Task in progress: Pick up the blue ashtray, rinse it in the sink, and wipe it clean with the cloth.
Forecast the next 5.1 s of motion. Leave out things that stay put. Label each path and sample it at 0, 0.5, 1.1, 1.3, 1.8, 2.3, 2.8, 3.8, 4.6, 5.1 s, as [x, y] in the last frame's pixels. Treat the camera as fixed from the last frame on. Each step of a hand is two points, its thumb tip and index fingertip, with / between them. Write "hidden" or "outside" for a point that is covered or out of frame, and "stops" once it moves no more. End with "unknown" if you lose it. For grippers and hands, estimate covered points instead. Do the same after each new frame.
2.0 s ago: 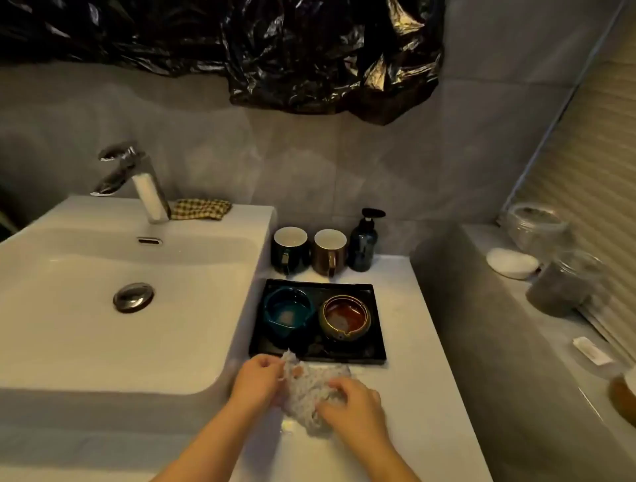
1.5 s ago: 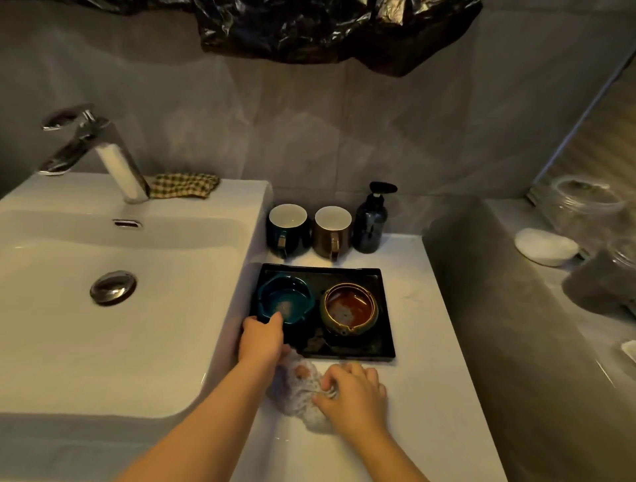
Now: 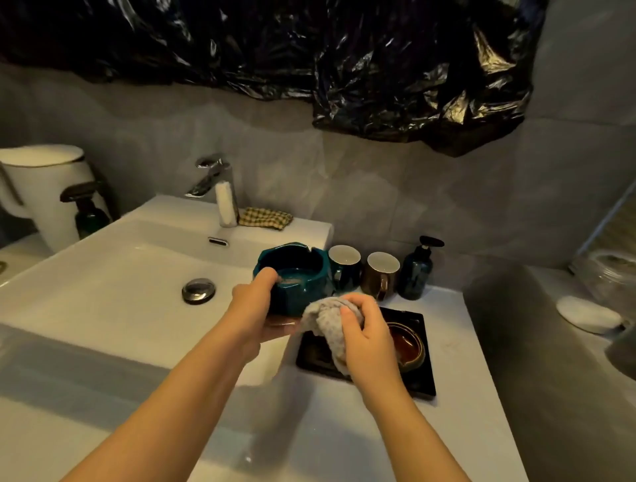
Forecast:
blue ceramic ashtray: [293, 278] [177, 257] [198, 243] [198, 246] [200, 252] [201, 265] [202, 263] [207, 259] [199, 266] [203, 267]
light grey cloth: [332, 326] [227, 272] [207, 194] [204, 190] [199, 184] [252, 256] [244, 271] [246, 268] stops
left hand: [279, 277]/[280, 283] [165, 249]/[175, 248] [185, 231]/[189, 234] [187, 235]/[191, 236] [188, 246]/[195, 247] [191, 259]/[203, 262] [197, 255]/[194, 247] [197, 267]/[199, 253] [192, 252]/[200, 259] [194, 251]/[199, 254]
right hand: [341, 303]/[332, 298] [247, 258]/[228, 249] [213, 168]/[209, 174] [207, 164]/[207, 173] [203, 146]/[206, 173] [265, 236]/[263, 231] [254, 253]/[258, 246] [257, 249]/[263, 243] [257, 248]/[260, 242] [255, 247]/[258, 241]

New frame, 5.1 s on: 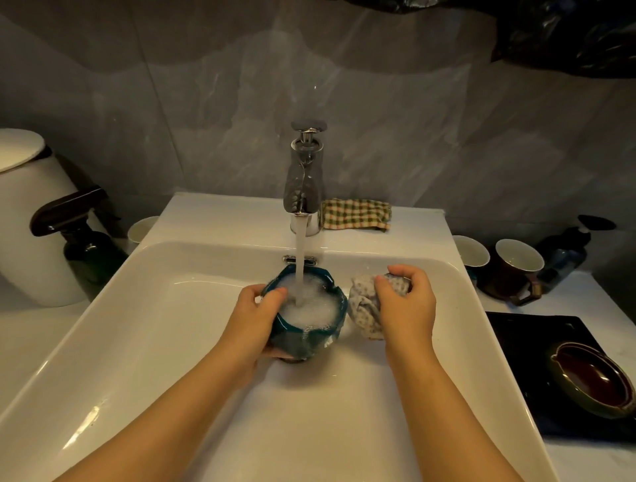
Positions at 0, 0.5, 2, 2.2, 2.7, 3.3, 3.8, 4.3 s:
blue ceramic ashtray: [305, 311] [315, 301] [309, 300] [299, 312] [289, 288] [289, 298] [296, 306] [297, 305]
light grey cloth: [370, 304] [374, 302] [376, 302] [340, 271] [317, 304] [312, 297] [321, 300] [329, 292]
left hand: [285, 288]/[284, 287] [301, 305]/[303, 291] [302, 294]/[289, 260] [282, 297]/[293, 295] [282, 287]/[270, 259] [281, 293]/[268, 266] [287, 295]/[280, 267] [281, 290]/[274, 273]
right hand: [380, 271]/[388, 263] [385, 272]/[391, 262] [390, 266]/[404, 263] [326, 271]/[341, 250] [295, 313]/[297, 298] [312, 300]/[322, 275] [306, 290]/[328, 256] [322, 264]/[327, 283]

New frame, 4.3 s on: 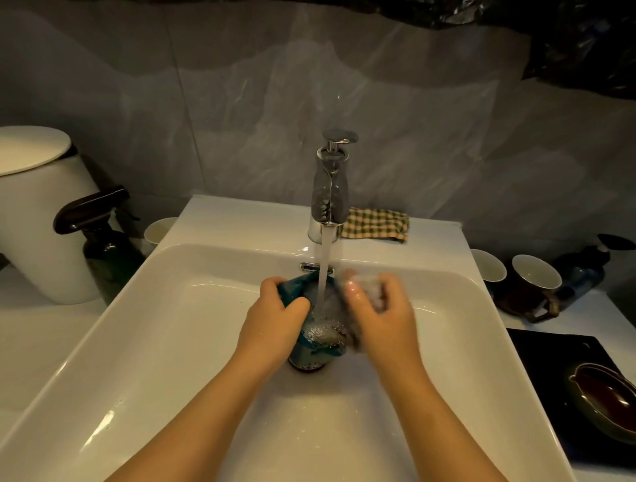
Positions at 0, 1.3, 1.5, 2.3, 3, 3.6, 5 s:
blue ceramic ashtray: [316, 314] [320, 318] [319, 342] [311, 320] [320, 302] [322, 320] [327, 323]
light grey cloth: [353, 303] [330, 338] [339, 376] [362, 320] [339, 326] [343, 330] [347, 320]
left hand: [300, 298]/[293, 281] [312, 313]/[307, 275] [322, 323]/[325, 283] [295, 299]/[280, 278] [313, 307]/[299, 265] [317, 311]/[303, 270] [327, 317]/[314, 274]
right hand: [346, 274]/[351, 293] [327, 323]/[333, 311] [325, 314]/[318, 290] [364, 286]/[373, 294] [324, 342]/[321, 346] [340, 331]/[334, 328] [346, 319]/[340, 302]

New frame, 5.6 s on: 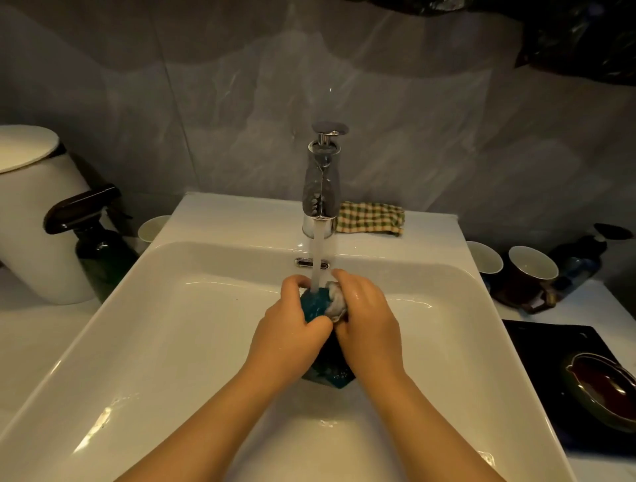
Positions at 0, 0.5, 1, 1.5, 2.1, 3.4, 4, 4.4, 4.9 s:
blue ceramic ashtray: [326, 336] [327, 318] [318, 306] [322, 346] [313, 316] [303, 318] [304, 317] [298, 303] [301, 302]
light grey cloth: [336, 302] [350, 311] [338, 333] [330, 309] [346, 311] [314, 320] [317, 315] [325, 293] [324, 288]
left hand: [324, 315]/[316, 279] [334, 326]/[315, 267] [317, 301]/[297, 267] [331, 320]/[332, 293] [319, 293]/[319, 286] [301, 281]/[324, 295] [296, 276]/[324, 287] [287, 271]/[316, 282] [285, 265]/[319, 271]
right hand: [335, 306]/[333, 270] [354, 310]/[348, 299] [322, 336]/[318, 340] [319, 302]/[316, 288] [345, 304]/[339, 302] [311, 315]/[307, 328] [313, 294]/[305, 318] [274, 315]/[289, 310] [307, 298]/[300, 313]

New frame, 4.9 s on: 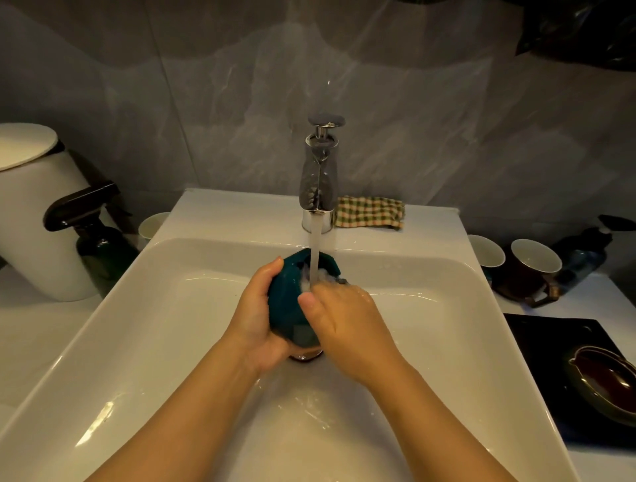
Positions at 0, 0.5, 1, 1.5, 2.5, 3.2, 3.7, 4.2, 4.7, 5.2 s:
blue ceramic ashtray: [300, 296] [299, 296] [294, 292] [322, 323] [326, 320] [322, 323] [322, 317] [310, 292] [322, 326] [319, 338]
light grey cloth: [322, 282] [307, 295] [322, 291] [351, 293] [341, 283] [345, 288] [353, 293] [321, 329] [342, 293] [331, 300]
left hand: [284, 260]/[318, 265] [281, 259]/[315, 267] [277, 256]/[308, 259] [335, 292]/[346, 298] [330, 311]/[321, 264] [329, 318]/[322, 265] [326, 318]/[315, 271] [307, 292]/[287, 259] [324, 315]/[315, 277] [317, 316]/[321, 282]
right hand: [304, 292]/[299, 308] [304, 288]/[300, 327] [338, 276]/[321, 296] [345, 294]/[337, 274] [348, 280]/[336, 254] [338, 289]/[332, 270] [352, 301]/[339, 284] [298, 336]/[294, 319] [343, 298]/[331, 281] [337, 303]/[320, 289]

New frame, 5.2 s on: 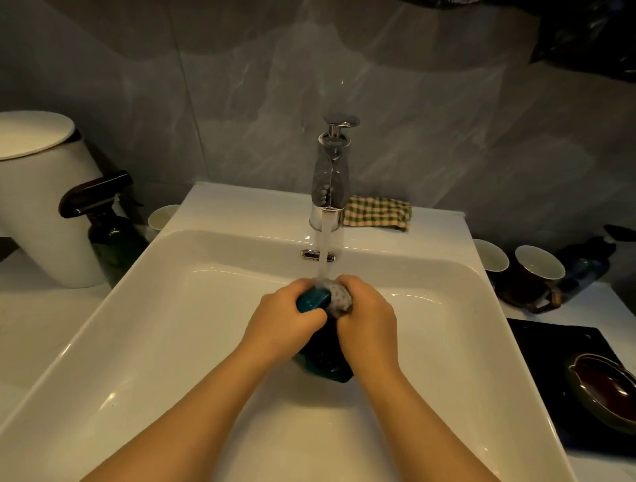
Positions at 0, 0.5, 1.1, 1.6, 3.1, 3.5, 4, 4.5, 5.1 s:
blue ceramic ashtray: [324, 334] [324, 300] [304, 293] [305, 304] [307, 315] [310, 320] [308, 324] [308, 299] [318, 307]
light grey cloth: [337, 297] [335, 323] [332, 314] [298, 324] [316, 287] [315, 275] [321, 294] [326, 317] [325, 274]
left hand: [324, 312]/[328, 279] [313, 299]/[313, 258] [294, 284]/[287, 270] [295, 278]/[285, 277] [295, 260]/[321, 277] [307, 258]/[324, 278] [309, 265]/[329, 281] [289, 252]/[317, 266] [318, 261]/[331, 269]
right hand: [343, 300]/[327, 286] [334, 315]/[331, 317] [314, 305]/[330, 305] [313, 304]/[303, 321] [326, 269]/[312, 252] [303, 280]/[303, 264] [298, 281]/[290, 277] [333, 271]/[316, 298] [341, 257]/[339, 233]

